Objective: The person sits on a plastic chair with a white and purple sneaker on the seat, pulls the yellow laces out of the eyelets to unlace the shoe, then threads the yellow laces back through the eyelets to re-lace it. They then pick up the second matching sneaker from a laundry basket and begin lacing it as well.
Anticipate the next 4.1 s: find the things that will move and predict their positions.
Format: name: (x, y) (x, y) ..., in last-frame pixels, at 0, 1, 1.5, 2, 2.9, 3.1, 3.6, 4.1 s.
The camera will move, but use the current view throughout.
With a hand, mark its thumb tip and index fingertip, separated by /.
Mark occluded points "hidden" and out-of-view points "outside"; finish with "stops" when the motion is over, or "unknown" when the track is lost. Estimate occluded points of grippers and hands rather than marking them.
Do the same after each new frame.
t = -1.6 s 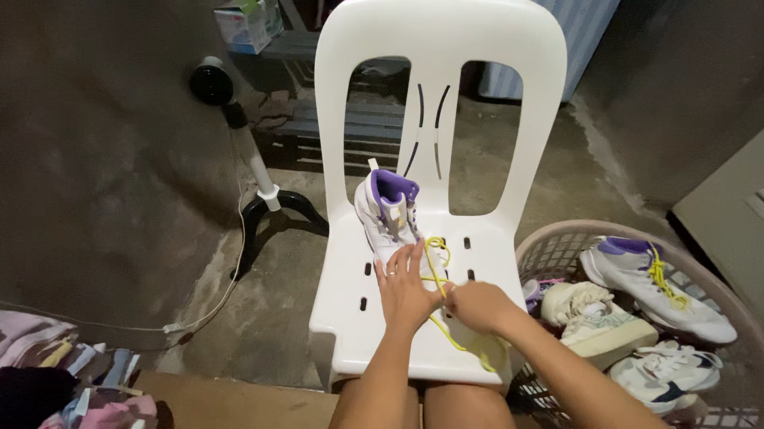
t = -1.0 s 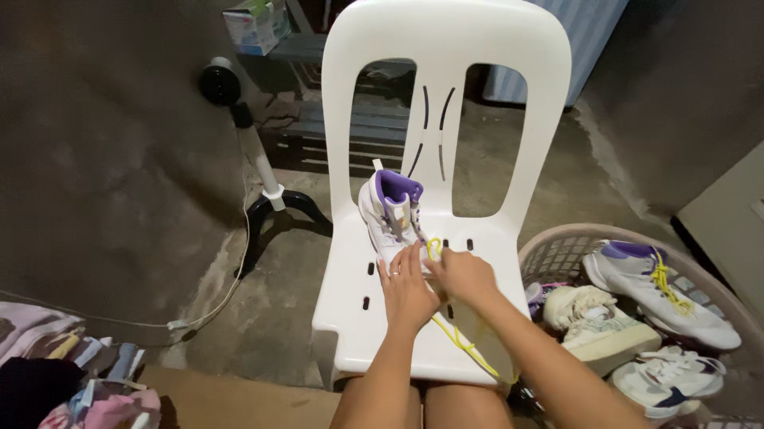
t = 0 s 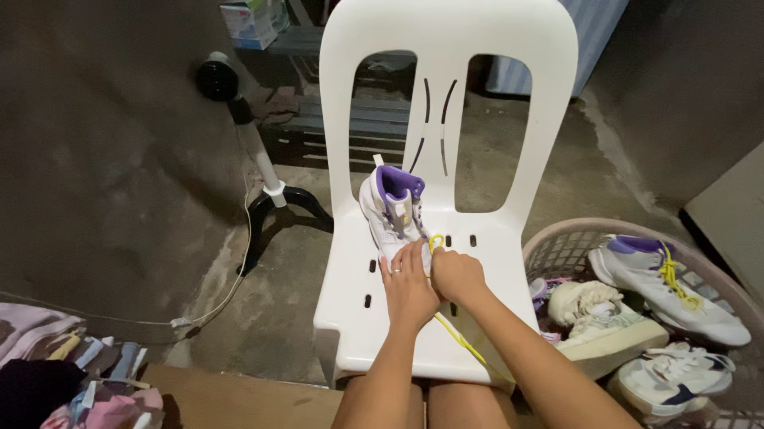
yellow shoelace: (451, 329) (468, 317) (467, 309) (469, 306) (459, 312) (456, 316) (456, 315) (448, 319)
left hand: (429, 283)/(419, 243) (453, 284)/(421, 244) (447, 296)/(421, 249) (436, 261)/(423, 259) (421, 266)/(420, 267) (421, 279)/(421, 282) (427, 258)/(420, 261) (420, 267)/(421, 266)
right hand: (439, 274)/(444, 266) (446, 252)/(442, 243) (441, 235)/(443, 239) (457, 252)/(456, 259) (439, 231)/(440, 228) (440, 226)/(438, 225) (444, 226)/(444, 228) (444, 224)/(446, 229)

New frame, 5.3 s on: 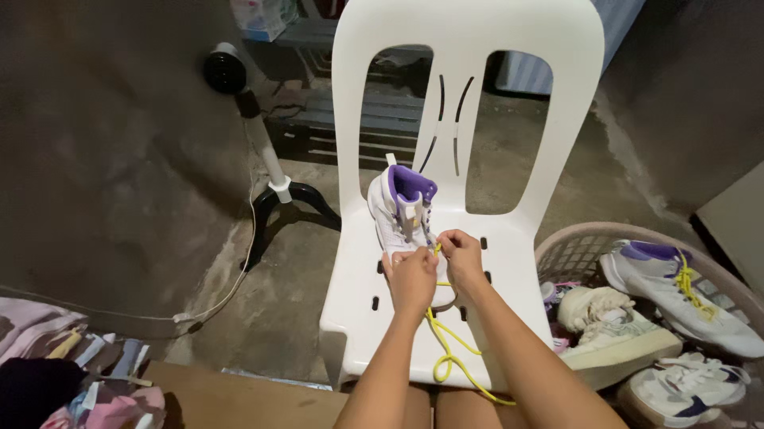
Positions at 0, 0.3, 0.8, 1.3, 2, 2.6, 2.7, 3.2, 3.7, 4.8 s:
yellow shoelace: (443, 340) (442, 341) (439, 342) (441, 340) (447, 338) (454, 332) (454, 330) (459, 326) (458, 321) (451, 332)
left hand: (436, 260)/(432, 264) (434, 263)/(430, 266) (434, 271)/(434, 273) (440, 271)/(436, 276) (437, 259)/(439, 255) (435, 242)/(438, 243) (434, 242)/(437, 244) (433, 248)/(437, 223) (444, 233)/(444, 225) (445, 230)/(444, 209)
right hand: (441, 238)/(437, 239) (439, 237)/(437, 241) (436, 235)/(437, 244) (436, 248)/(439, 240) (442, 249)/(455, 261) (445, 261)/(448, 268) (447, 261)/(452, 270) (447, 240)/(453, 249) (455, 214)/(453, 218) (443, 261)/(451, 268)

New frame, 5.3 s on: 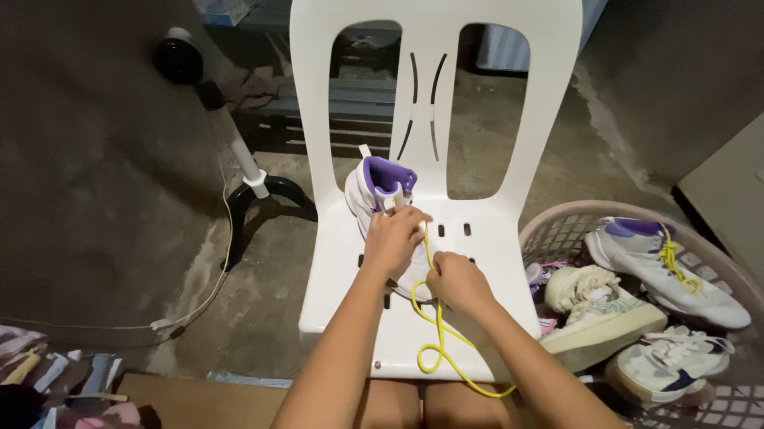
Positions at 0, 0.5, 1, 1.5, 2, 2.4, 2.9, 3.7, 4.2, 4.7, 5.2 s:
left hand: (423, 234)/(431, 220) (425, 228)/(426, 227) (423, 227)/(421, 226) (419, 226)/(425, 222) (423, 240)/(423, 239) (423, 239)/(424, 236) (420, 238)/(422, 240) (424, 242)/(417, 246) stops
right hand: (436, 274)/(440, 278) (439, 281)/(448, 283) (423, 233)/(427, 236) (423, 249)/(435, 245) (428, 257)/(437, 261) (433, 268)/(441, 269) (437, 276)/(441, 276) (427, 258)/(430, 262) (424, 259)/(431, 268) (423, 248)/(430, 259) (423, 255)/(431, 264)

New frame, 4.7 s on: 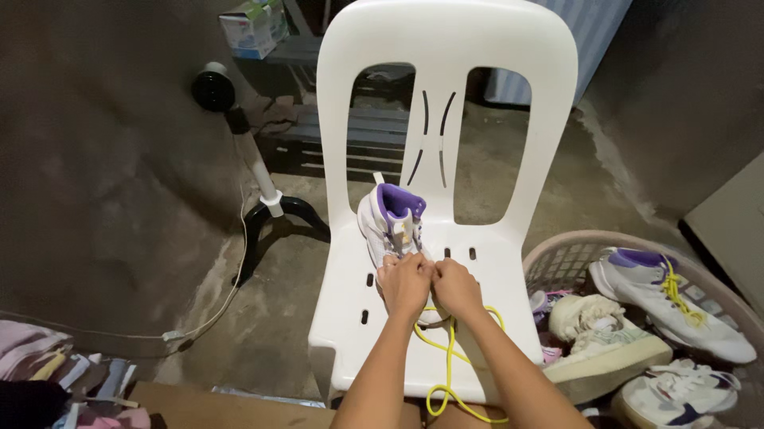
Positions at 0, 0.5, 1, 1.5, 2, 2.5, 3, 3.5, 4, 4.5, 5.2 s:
yellow shoelace: (451, 346) (451, 343) (449, 348) (455, 350) (455, 350) (456, 353) (457, 354) (447, 349) (463, 326) (513, 213) (473, 249)
left hand: (430, 263)/(426, 268) (431, 262)/(425, 268) (427, 263)/(424, 266) (430, 265)/(427, 265) (434, 276)/(427, 282) (435, 278)/(430, 277) (431, 273)/(429, 267) (423, 274)/(418, 280) (445, 247)/(440, 243) (511, 294)/(499, 255) (460, 263)/(462, 229)
right hand: (432, 269)/(438, 280) (431, 276)/(439, 284) (432, 280)/(433, 281) (441, 278)/(445, 279) (439, 270)/(441, 266) (440, 270)/(440, 265) (443, 269)/(442, 264) (440, 258)/(441, 259) (449, 337)/(464, 319) (524, 172)/(511, 180) (494, 250)/(488, 235)

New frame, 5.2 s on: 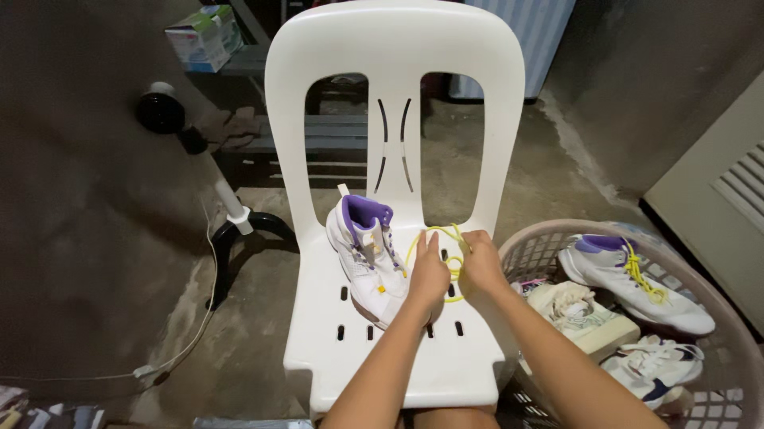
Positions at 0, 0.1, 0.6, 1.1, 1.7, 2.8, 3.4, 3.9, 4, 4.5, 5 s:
white and purple high-top sneaker: (371, 261) (371, 261) (361, 264) (351, 268) (339, 277) stops
yellow shoelace: (446, 250) (447, 250) (447, 259) (447, 244) (474, 275) (363, 269) stops
white and purple high-top sneaker: (632, 282) (632, 282) (632, 282) (632, 282) (632, 282) (632, 282) (632, 282) (508, 237) (512, 239) (545, 250) (415, 257)
left hand: (435, 266)/(434, 231) (435, 272)/(435, 239) (404, 302)/(399, 280) (388, 303)/(387, 275) (442, 297)/(473, 259) (428, 254)/(422, 246) (526, 253)/(521, 239) (506, 257)/(488, 252) (502, 260)/(489, 255) (554, 281)/(505, 256) (414, 273)/(402, 256)
right hand: (469, 248)/(462, 233) (466, 248)/(466, 234) (404, 287)/(391, 275) (447, 286)/(443, 256) (462, 304)/(465, 304) (499, 261)/(498, 256) (563, 259)/(570, 261) (556, 257)/(558, 265) (559, 259)/(555, 261) (582, 323)/(585, 310) (422, 319)/(420, 314)

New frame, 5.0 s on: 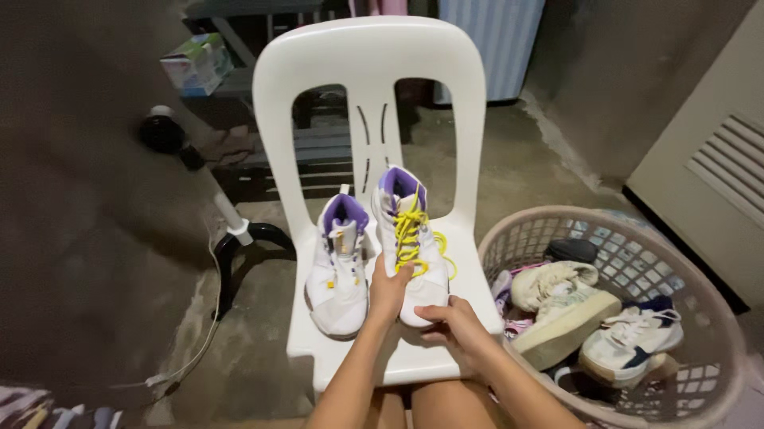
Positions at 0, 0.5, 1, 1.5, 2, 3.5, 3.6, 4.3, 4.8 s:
white and purple high-top sneaker: (411, 247) (392, 256) (389, 249) (389, 256) (394, 261) (388, 257) (389, 257) (386, 258) (383, 262)
yellow shoelace: (408, 236) (408, 236) (391, 235) (391, 249) (404, 235) (395, 249) (395, 250) (387, 251) (383, 252)
left hand: (411, 263)/(399, 248) (400, 273)/(378, 250) (417, 276)/(383, 244) (422, 284)/(378, 242) (422, 281)/(375, 243) (410, 277)/(374, 240) (410, 276)/(373, 240) (410, 282)/(382, 251) (404, 282)/(375, 252)
right hand: (419, 306)/(418, 303) (413, 320)/(435, 327) (407, 245)/(402, 231) (405, 242)/(402, 233) (449, 171)/(448, 177) (398, 267)/(404, 277) (405, 273)/(417, 284) (398, 253)/(397, 247) (390, 256)/(397, 251)

